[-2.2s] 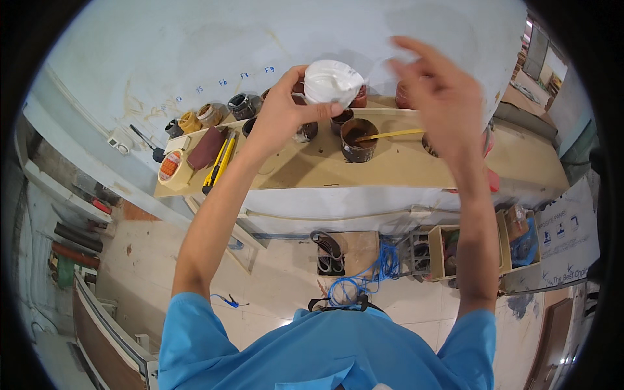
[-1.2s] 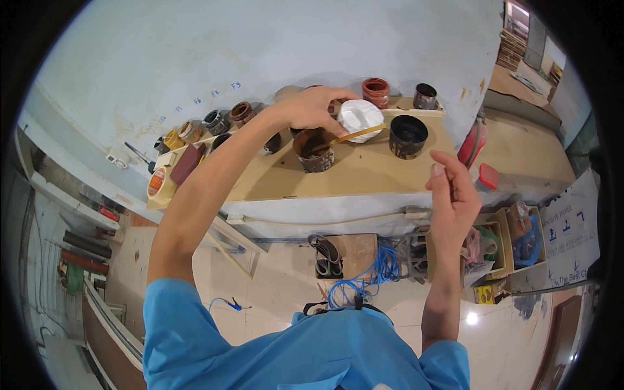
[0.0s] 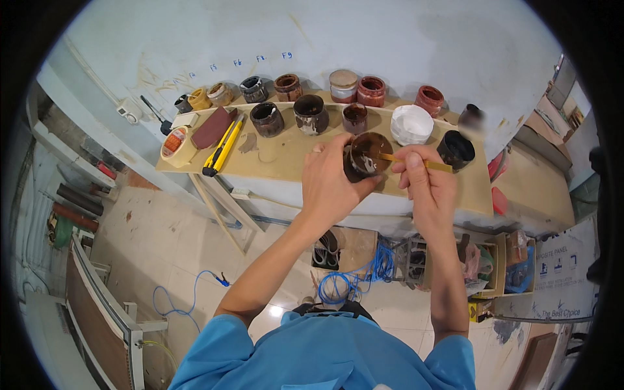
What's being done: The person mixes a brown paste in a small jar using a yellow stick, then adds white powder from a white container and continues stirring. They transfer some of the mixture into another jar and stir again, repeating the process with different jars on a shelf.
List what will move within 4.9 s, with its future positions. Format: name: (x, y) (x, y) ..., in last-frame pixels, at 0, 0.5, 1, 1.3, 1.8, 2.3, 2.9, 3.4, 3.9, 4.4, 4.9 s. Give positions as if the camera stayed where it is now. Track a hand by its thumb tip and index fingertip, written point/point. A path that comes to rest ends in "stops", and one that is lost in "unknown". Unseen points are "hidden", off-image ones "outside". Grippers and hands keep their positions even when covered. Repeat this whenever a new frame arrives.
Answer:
mixing jar of brown paste: (368, 157) (336, 283) (314, 307) (308, 306) (307, 313) (299, 311) stops
yellow stirring stick: (416, 162) (364, 307) (330, 329) (323, 325) (320, 336) (311, 335) (303, 338) (307, 334) (308, 329) stops
left hand: (374, 181)/(353, 139) (323, 298)/(335, 260) (304, 318)/(316, 289) (299, 316)/(308, 289) (300, 324)/(308, 298) (292, 321)/(299, 296) (292, 321)/(298, 296) (296, 317)/(299, 289) (294, 317)/(297, 291) (293, 320)/(295, 294) (293, 322)/(296, 296)
right hand: (406, 156)/(395, 156) (354, 301)/(354, 296) (318, 323)/(320, 319) (314, 323)/(315, 321) (310, 333)/(311, 329) (300, 332)/(304, 327) (292, 334)/(294, 331) (299, 329)/(301, 327) (299, 326)/(302, 324) (300, 329)/(302, 325) (304, 330)/(306, 328)

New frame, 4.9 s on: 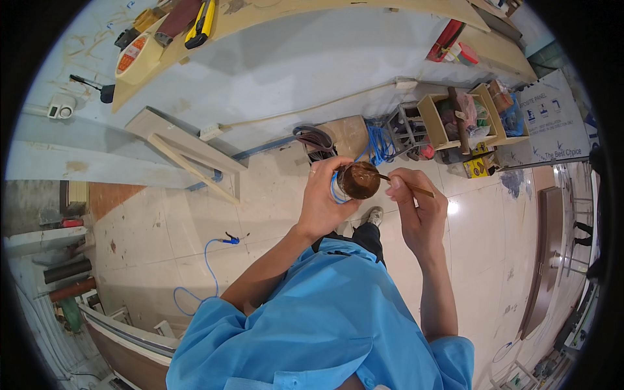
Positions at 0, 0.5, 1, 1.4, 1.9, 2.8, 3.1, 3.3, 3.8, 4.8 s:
mixing jar of brown paste: (359, 180) (354, 182) (354, 179) (358, 181) (354, 177) (340, 166) (333, 164) (332, 165) (339, 172) (338, 174)
yellow stirring stick: (399, 183) (393, 188) (385, 189) (389, 179) (389, 184) (388, 168) (379, 169) (370, 179) (379, 183) (382, 178)
left hand: (357, 201)/(350, 161) (357, 202)/(346, 163) (351, 200)/(345, 160) (355, 201)/(350, 163) (354, 196)/(347, 158) (344, 184)/(328, 146) (339, 182)/(318, 145) (337, 183)/(317, 147) (342, 188)/(325, 152) (340, 191)/(324, 157)
right hand: (393, 183)/(390, 182) (386, 186)/(383, 185) (378, 187)/(374, 184) (383, 178)/(382, 177) (378, 180)/(375, 179) (387, 167)/(378, 166) (374, 168)/(365, 161) (363, 174)/(355, 170) (377, 176)/(367, 177) (378, 177)/(368, 179)

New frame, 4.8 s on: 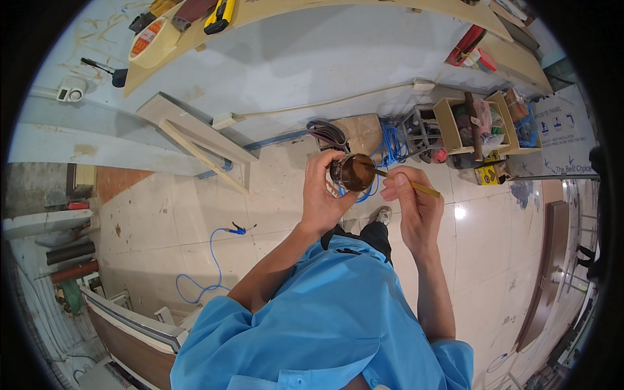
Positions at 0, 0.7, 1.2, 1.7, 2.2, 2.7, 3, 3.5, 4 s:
mixing jar of brown paste: (354, 172) (349, 169) (348, 167) (352, 168) (348, 171) (349, 174) (349, 173) (348, 164) (346, 138)
yellow stirring stick: (400, 179) (396, 182) (390, 188) (396, 184) (395, 181) (396, 179) (394, 176) (400, 160) (389, 116)
left hand: (354, 189)/(342, 154) (361, 186)/(337, 149) (359, 181)/(333, 146) (355, 183)/(337, 149) (352, 188)/(333, 152) (354, 191)/(334, 156) (353, 192)/(333, 157) (355, 188)/(333, 150) (330, 153)/(331, 127)
right hand: (396, 179)/(386, 180) (393, 179)/(385, 174) (379, 184)/(374, 175) (395, 175)/(384, 177) (393, 175)/(380, 178) (394, 173)/(381, 176) (392, 175)/(381, 177) (392, 155)/(382, 162) (381, 113)/(372, 122)

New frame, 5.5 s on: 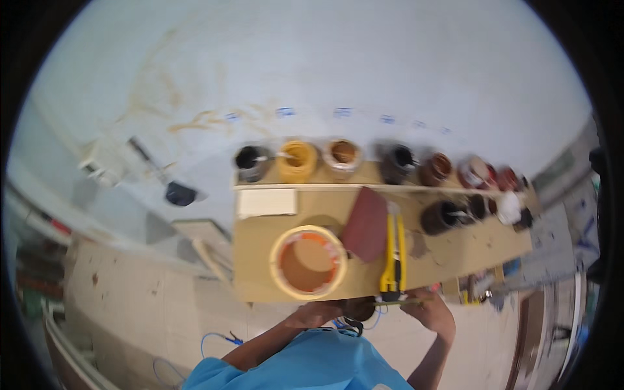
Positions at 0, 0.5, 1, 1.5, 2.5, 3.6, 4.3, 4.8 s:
mixing jar of brown paste: (359, 308) (389, 320) (432, 327) (423, 327) (425, 330) (431, 325) (477, 322) (466, 284)
yellow stirring stick: (392, 303) (429, 312) (465, 308) (454, 301) (455, 306) (457, 297) (491, 273) (463, 231)
reddish-brown pigment jar: (435, 169) (435, 169) (435, 169) (436, 164) (462, 166) (433, 164) (438, 170) (438, 170)
small white applicator stick: (456, 214) (456, 214) (456, 214) (456, 214) (456, 214) (456, 214) (456, 214) (445, 208)
left hand: (338, 310)/(352, 291) (363, 337)/(382, 303) (403, 347)/(418, 305) (394, 346)/(407, 304) (396, 350)/(409, 306) (403, 345)/(414, 301) (427, 345)/(426, 289) (409, 283)/(405, 240)
right hand: (405, 310)/(403, 296) (440, 303)/(437, 294) (460, 179)/(466, 152) (436, 178)/(439, 149) (455, 174)/(464, 149) (429, 176)/(436, 156) (486, 203)/(487, 181) (427, 234)/(438, 198)

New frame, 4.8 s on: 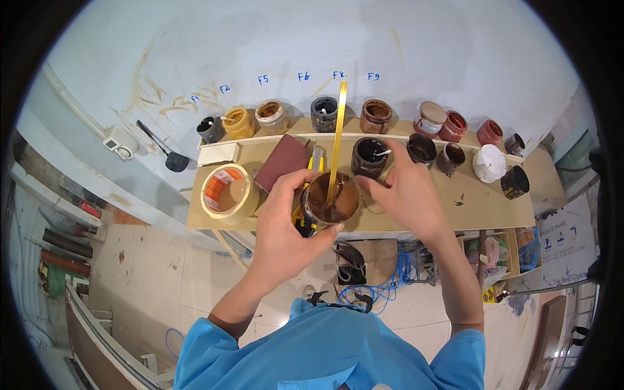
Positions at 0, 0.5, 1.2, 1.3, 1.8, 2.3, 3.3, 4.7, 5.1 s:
mixing jar of brown paste: (331, 199) (348, 188) (359, 184) stops
yellow stirring stick: (337, 146) (347, 141) (351, 135) stops
dark jar of black pigment: (370, 158) (400, 163) (364, 187) (357, 193) (335, 190) (355, 182) (307, 177) (294, 189) (281, 195)
small white applicator stick: (382, 153) (416, 165) (378, 188) (371, 193) (348, 188) (373, 181) (319, 170) (313, 180) (302, 185)
small cup of dark red pigment: (450, 158) (450, 158) (450, 158) (450, 158) (450, 158) (450, 158) (452, 161) (395, 146) (366, 150)
left hand: (334, 227)/(314, 175) (352, 211)/(332, 162) (349, 227)/(345, 160) (347, 229)/(346, 166) (340, 222)/(327, 167) (345, 204)/(347, 155) (318, 206)/(299, 156) (305, 217)/(284, 166) (295, 221)/(272, 174)
right hand: (365, 181)/(385, 148) (390, 185)/(413, 155) (355, 221)/(377, 170) (352, 224)/(369, 171) (427, 194)/(451, 162) (391, 210)/(396, 174) (441, 172)/(460, 149) (406, 165)/(397, 127) (386, 165)/(361, 139)

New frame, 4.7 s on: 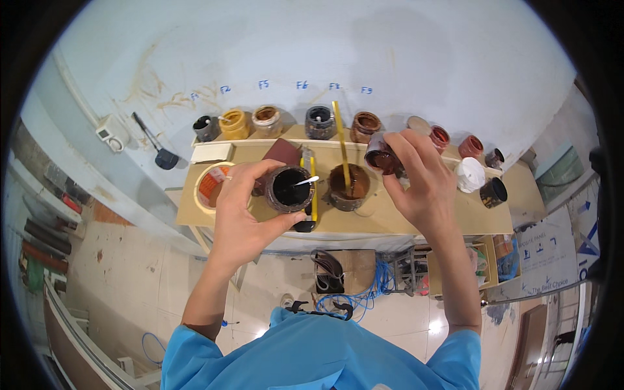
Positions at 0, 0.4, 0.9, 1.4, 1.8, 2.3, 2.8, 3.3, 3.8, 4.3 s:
dark jar of black pigment: (289, 188) (277, 193) (281, 196) (278, 196) (297, 186) (312, 183) (298, 186) (321, 182) (328, 185) (325, 173)
small white applicator stick: (306, 181) (295, 185) (298, 189) (296, 190) (315, 180) (330, 178) (316, 180) (341, 179) (360, 183) (355, 171)
small cup of dark red pigment: (383, 154) (358, 156) (357, 157) (368, 161) (441, 160) (441, 168) (432, 167) stops
left hand: (296, 217)/(280, 166) (286, 221)/(267, 174) (287, 223)/(270, 175) (285, 221)/(268, 176) (301, 214)/(290, 165) (317, 212)/(306, 163) (303, 212)/(291, 165) (320, 207)/(314, 161) (318, 203)/(323, 160) (320, 195)/(317, 150)
right hand: (392, 173)/(387, 136) (374, 172)/(354, 146) (379, 172)/(353, 151) (376, 177)/(380, 148) (428, 170)/(442, 159) (431, 175)/(447, 167) (425, 178)/(437, 168) (368, 198)/(372, 183) (371, 190)/(374, 184) (378, 173)/(378, 174)

